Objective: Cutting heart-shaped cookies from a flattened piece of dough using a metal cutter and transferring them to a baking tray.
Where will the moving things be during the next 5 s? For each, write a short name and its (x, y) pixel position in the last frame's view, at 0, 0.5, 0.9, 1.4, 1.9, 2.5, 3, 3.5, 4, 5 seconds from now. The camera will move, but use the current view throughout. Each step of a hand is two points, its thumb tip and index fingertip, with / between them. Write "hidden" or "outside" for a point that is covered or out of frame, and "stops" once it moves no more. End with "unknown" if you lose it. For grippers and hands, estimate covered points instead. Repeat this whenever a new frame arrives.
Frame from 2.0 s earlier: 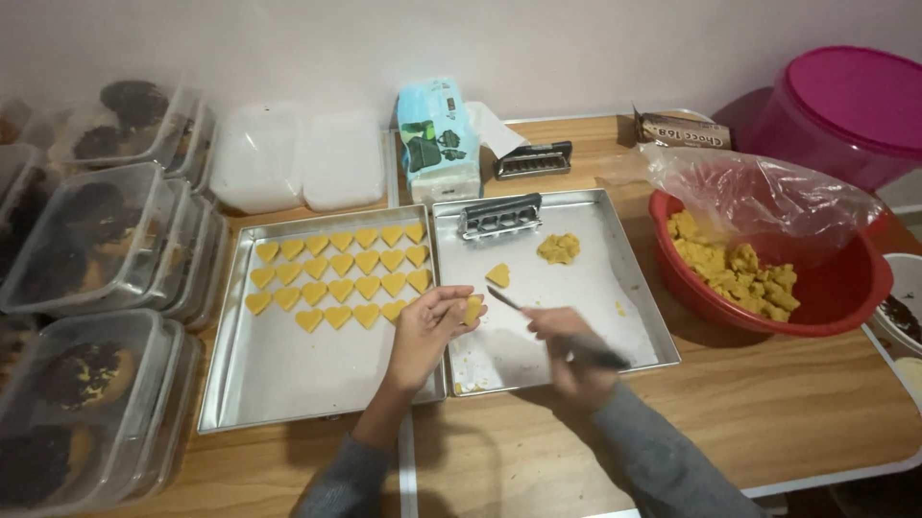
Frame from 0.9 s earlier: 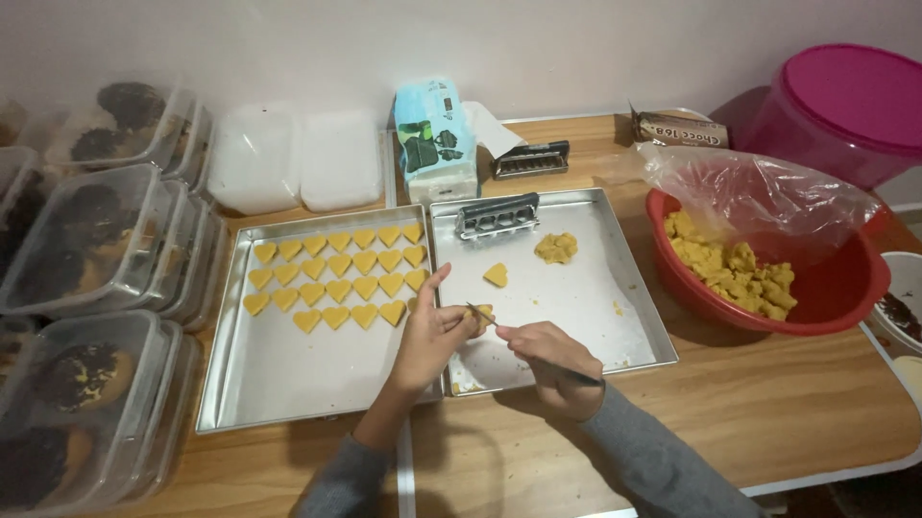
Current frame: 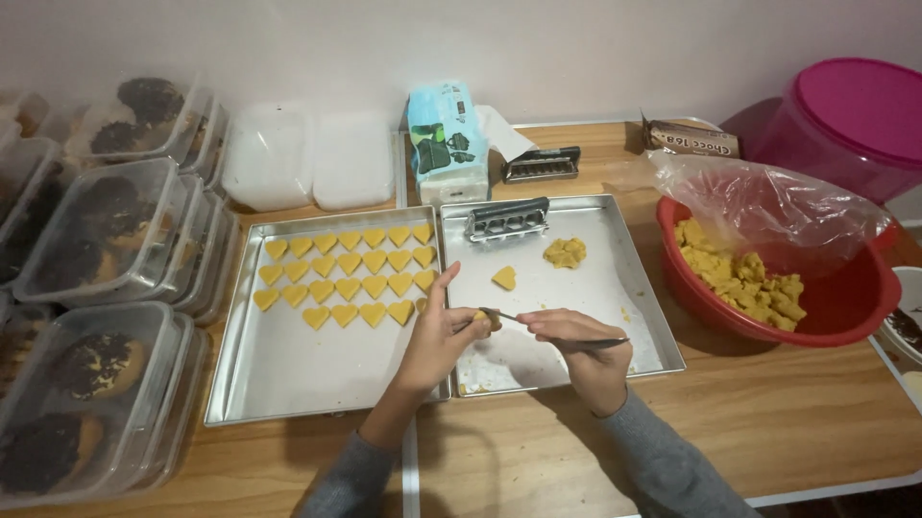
metal spoon: (553, 332) (556, 334) (568, 326) (562, 334) (525, 359) (520, 363) (527, 365) (499, 371) (572, 313) (562, 328)
heart-shaped dough cookie: (488, 318) (491, 328) (491, 322) (482, 311) (477, 312) (470, 307) (473, 306) (467, 307) (466, 299) (478, 305)
left hand: (485, 324)/(452, 265) (485, 330)/(456, 266) (488, 329)/(468, 274) (464, 302)/(471, 282) (474, 305)/(470, 284) (469, 300)/(462, 281) (463, 298)/(462, 277) (460, 298)/(463, 276) (459, 297)/(456, 273) (484, 308)/(482, 290)
right hand: (537, 329)/(527, 331) (544, 328)/(536, 336) (549, 326)/(544, 326) (542, 339)/(543, 330) (517, 360)/(511, 359) (513, 373)/(505, 368) (523, 375)/(512, 372) (489, 389)/(500, 393) (557, 311)/(558, 303) (551, 322)/(563, 325)

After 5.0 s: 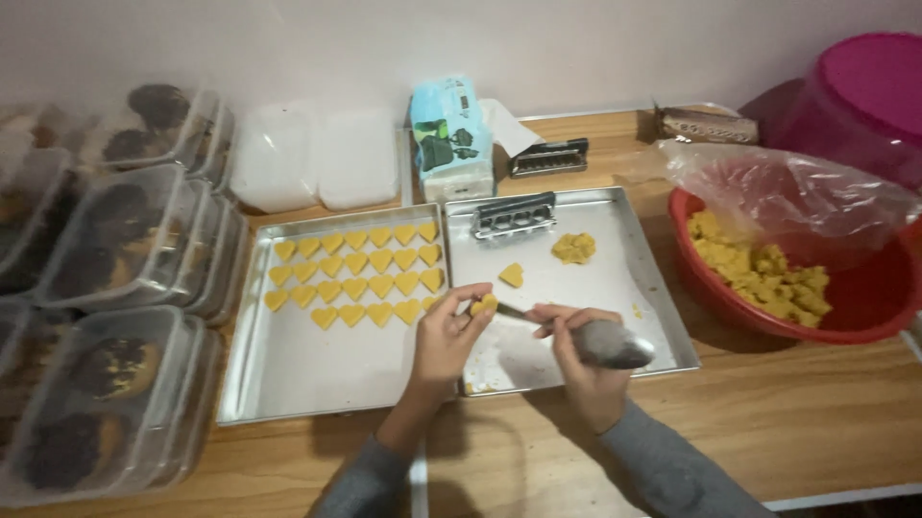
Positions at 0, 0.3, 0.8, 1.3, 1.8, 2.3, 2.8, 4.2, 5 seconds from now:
metal spoon: (568, 329) (580, 322) (547, 353) (570, 327) (580, 311) (577, 304) (574, 302) (576, 300) (622, 273)
heart-shaped dough cookie: (484, 305) (477, 301) (486, 307) (483, 305) (338, 288) (287, 305) (291, 316) (295, 318) (300, 319)
left hand: (490, 309)/(488, 290) (480, 302)/(479, 288) (492, 312)/(481, 286) (473, 301)/(480, 287) (343, 283)/(338, 268) (294, 299)/(292, 295) (298, 308)/(298, 307) (308, 325)/(296, 316) (294, 339)/(301, 337)
right hand: (556, 323)/(569, 327) (567, 317)/(581, 317) (532, 387)/(531, 350) (556, 326)/(548, 328) (563, 307)/(567, 308) (558, 298)/(566, 299) (558, 295)/(564, 296) (558, 293)/(565, 292) (608, 265)/(609, 264)

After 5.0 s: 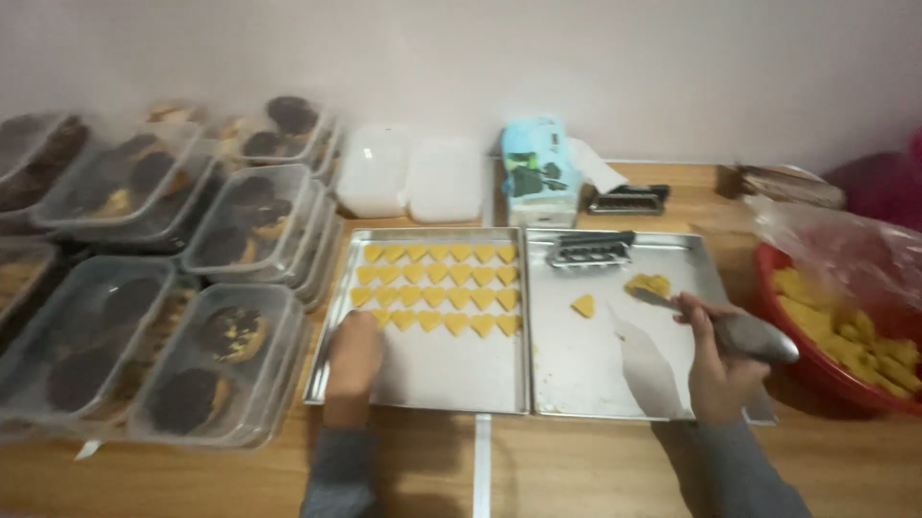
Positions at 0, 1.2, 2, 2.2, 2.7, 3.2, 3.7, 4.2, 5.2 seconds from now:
metal spoon: (709, 318) (670, 264) (657, 272) (659, 272) (655, 272) (656, 271) (656, 273) (651, 271) (644, 264)
left hand: (364, 338)/(369, 338) (573, 411)/(590, 407) (570, 413)/(586, 409) (573, 410)/(583, 412) (577, 408)/(588, 411) (575, 410)/(585, 413) (573, 414)/(587, 410) (570, 413)/(588, 410) (564, 414)/(582, 412)
right hand: (695, 308)/(696, 308) (676, 255)/(675, 252) (660, 265)/(663, 260) (663, 262)/(664, 259) (654, 263)/(655, 259) (653, 264)/(655, 261) (655, 263)/(658, 260) (648, 259)/(649, 265) (638, 258)/(638, 259)

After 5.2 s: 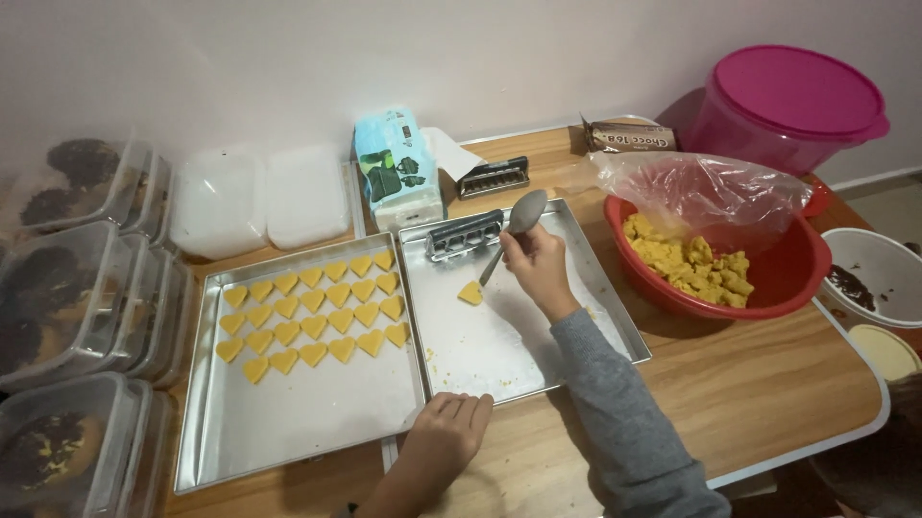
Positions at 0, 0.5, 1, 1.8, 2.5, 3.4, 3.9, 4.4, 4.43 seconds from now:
metal spoon: (510, 240) (515, 241) (513, 243) (524, 255) stops
right hand: (502, 236)/(504, 236) (507, 234)/(508, 237) (506, 235)/(506, 239) (518, 245)/(519, 252) (510, 248)/(510, 247) stops

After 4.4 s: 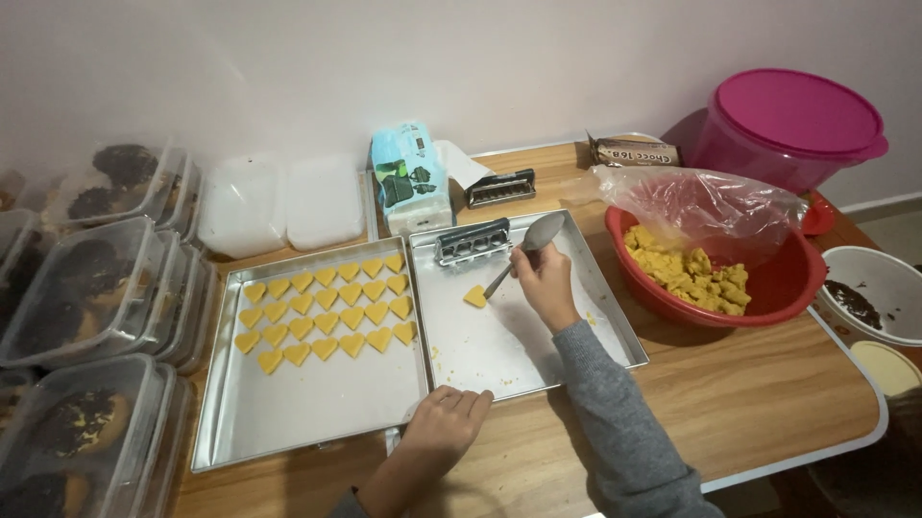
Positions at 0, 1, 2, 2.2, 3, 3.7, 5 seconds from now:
metal spoon: (521, 258) (523, 257) (533, 258) (533, 260) (529, 266) (530, 266) (514, 279)
heart-shaped dough cookie: (475, 296) (475, 296) (475, 296) (475, 296) (471, 297) (471, 298) (468, 319)
right hand: (514, 251)/(515, 249) (514, 251)/(517, 250) (533, 252)/(536, 248) (533, 254)/(539, 250) (534, 259)/(533, 255) (533, 261)/(532, 257) (513, 273)/(512, 270)

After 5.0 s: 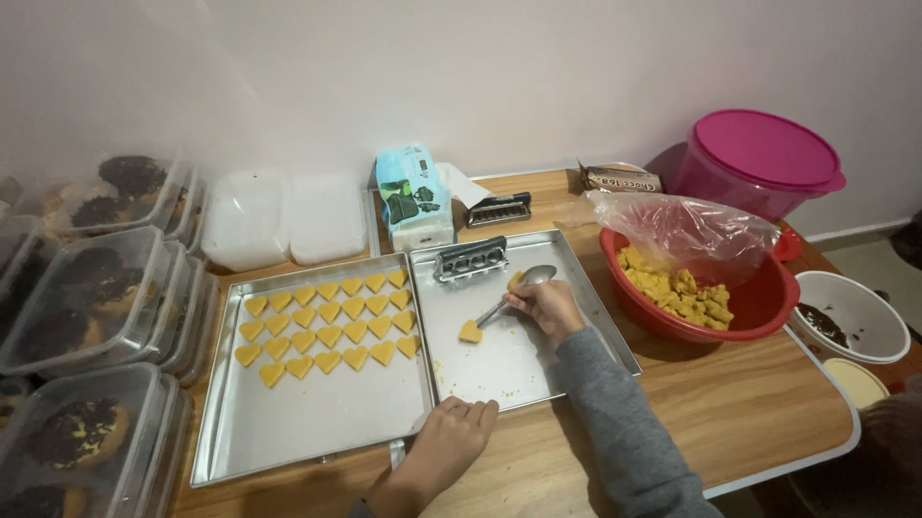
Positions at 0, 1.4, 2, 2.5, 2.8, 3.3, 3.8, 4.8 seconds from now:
metal spoon: (514, 295) (517, 343) (497, 378) (488, 384) (483, 388) (506, 350) (513, 342) (511, 358)
heart-shaped dough cookie: (470, 332) (448, 353) (441, 351) stops
left hand: (464, 418)/(485, 414) (444, 344)/(438, 326) (437, 343)/(433, 326) (438, 344)/(433, 328) (439, 344)/(432, 327) (434, 339)/(434, 331) (432, 339)/(433, 331) (450, 348)/(426, 323)
right hand: (514, 288)/(512, 286) (507, 341)/(502, 338) (497, 382)/(481, 395) (485, 391)/(474, 383) (469, 388)/(466, 385) (491, 347)/(487, 348) (500, 337)/(496, 337) (499, 354)/(496, 351)

